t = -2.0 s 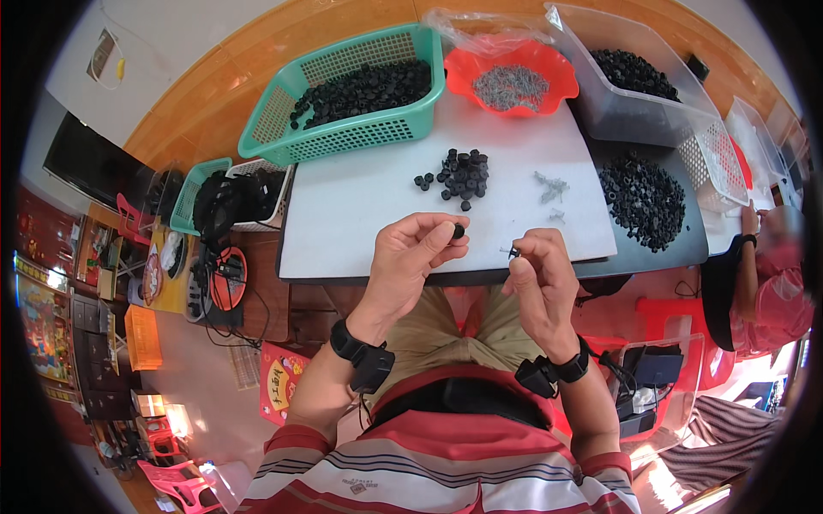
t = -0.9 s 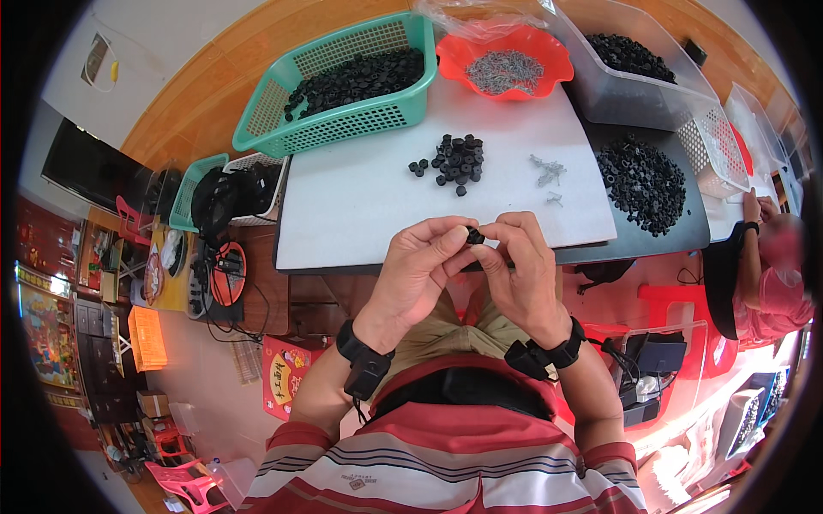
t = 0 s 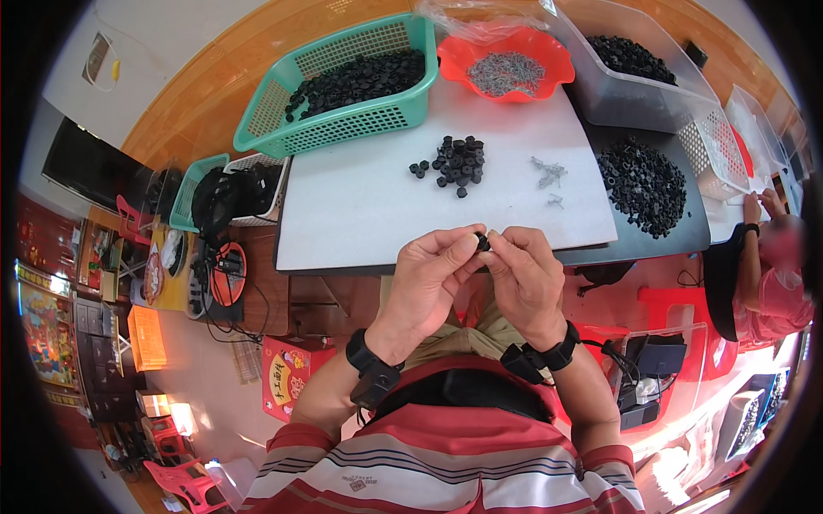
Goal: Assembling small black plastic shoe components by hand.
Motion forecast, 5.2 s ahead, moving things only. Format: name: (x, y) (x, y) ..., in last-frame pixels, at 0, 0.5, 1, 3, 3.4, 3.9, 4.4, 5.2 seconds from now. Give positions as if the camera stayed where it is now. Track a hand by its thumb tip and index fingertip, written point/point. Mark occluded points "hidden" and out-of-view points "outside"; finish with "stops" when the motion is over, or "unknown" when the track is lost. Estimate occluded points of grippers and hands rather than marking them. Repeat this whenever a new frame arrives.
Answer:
left hand: (465, 242)/(476, 231) (467, 242)/(481, 231) (472, 247)/(484, 235) (461, 204)/(458, 189) (467, 203)/(467, 191) (472, 219)/(472, 210) (480, 224)/(481, 215) (482, 222)/(484, 213)
right hand: (482, 254)/(488, 229) (486, 255)/(491, 234) (488, 256)/(495, 242) (502, 250)/(504, 239) (529, 245)/(532, 234) (567, 211)/(568, 196) (568, 209)/(570, 198) (565, 200)/(566, 193)

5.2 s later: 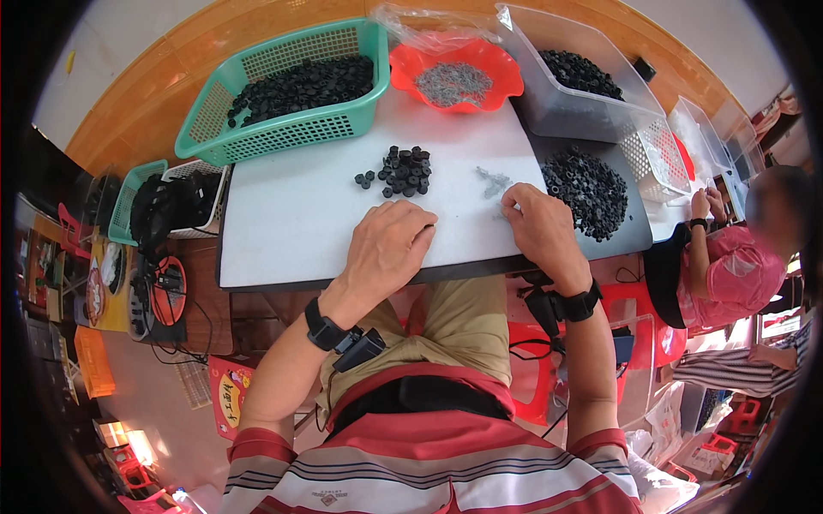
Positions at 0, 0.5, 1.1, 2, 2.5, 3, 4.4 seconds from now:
small metal pin: hidden (481, 219) (464, 236) (474, 254) hidden hidden hidden
left hand: (428, 232)/(430, 223) (451, 234)/(454, 226) (453, 238)/(462, 240) (449, 243)/(459, 247) (451, 248)/(459, 253) (452, 249)/(458, 252) (442, 244)/(453, 236)
right hand: (509, 208)/(510, 201) (493, 223)/(500, 214) (472, 251)/(469, 235) (474, 264)/(481, 255) (472, 270)/(475, 260) (463, 274)/(469, 249) (456, 262)/(462, 246)

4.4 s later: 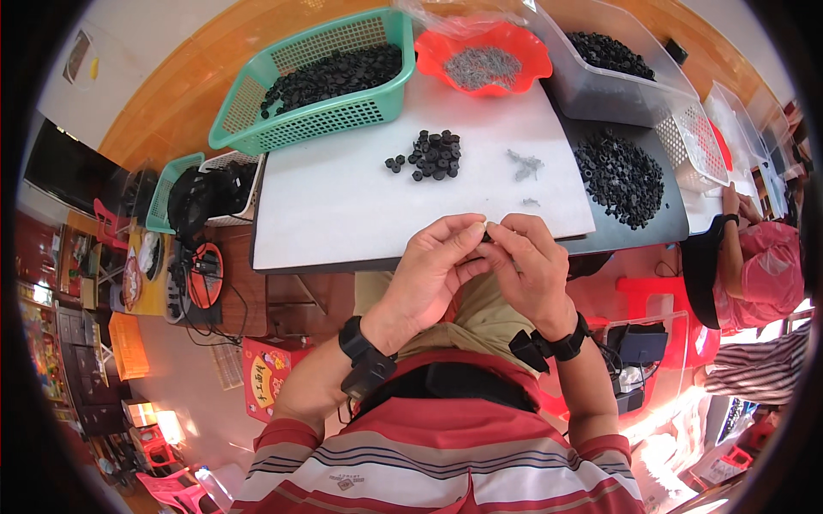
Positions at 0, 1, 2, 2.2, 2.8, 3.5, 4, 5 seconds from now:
small black round plastic piece: (486, 234) (514, 227) hidden hidden (521, 234) (512, 235) (498, 233) (456, 237)
small metal pin: hidden (506, 223) hidden hidden (513, 230) (502, 232) (490, 229) (448, 235)
black round plastic cap: hidden hidden (426, 195) (426, 198) (411, 194) (390, 202) (401, 209) (410, 224)
left hand: (470, 227)/(483, 220) (433, 169)/(431, 146) (425, 203)/(422, 189) (424, 206)/(422, 192) (411, 205)/(410, 192) (391, 213)/(394, 198) (399, 219)/(403, 205) (388, 225)/(404, 208)
right hand: (485, 246)/(490, 229) (507, 235)/(520, 217) unknown

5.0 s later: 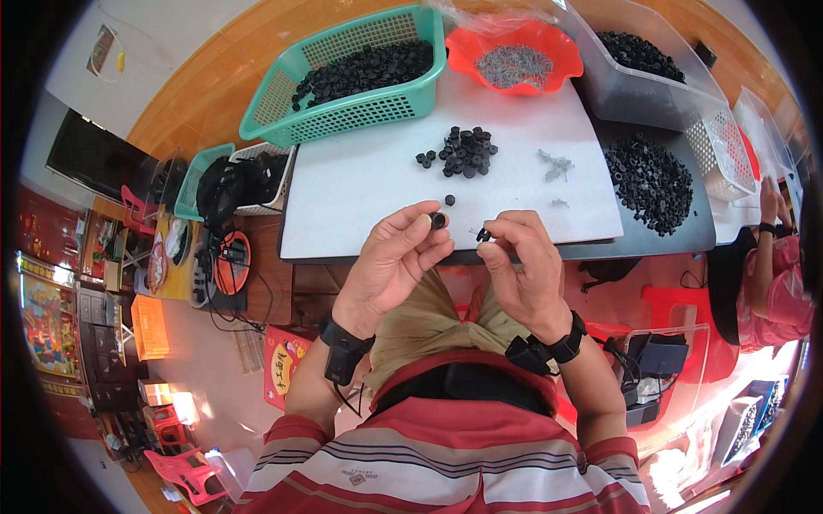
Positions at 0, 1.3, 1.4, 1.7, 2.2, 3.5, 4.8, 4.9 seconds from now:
black round plastic cap: (438, 220) (463, 234) (463, 234) (467, 235) (470, 236) (478, 238) (487, 243) (488, 244)
left hand: (417, 220)/(433, 204) (446, 232)/(461, 220) (446, 232)/(460, 220) (449, 235)/(464, 228) (453, 236)/(469, 225) (464, 240)/(478, 226) (473, 247)/(484, 232) (476, 247)/(488, 233)
right hand: (481, 246)/(489, 225) (466, 250)/(477, 229) (467, 250)/(477, 229) (473, 251)/(479, 227) (476, 250)/(482, 230) (493, 248)/(487, 227) (488, 252)/(495, 239) (487, 253)/(496, 241)

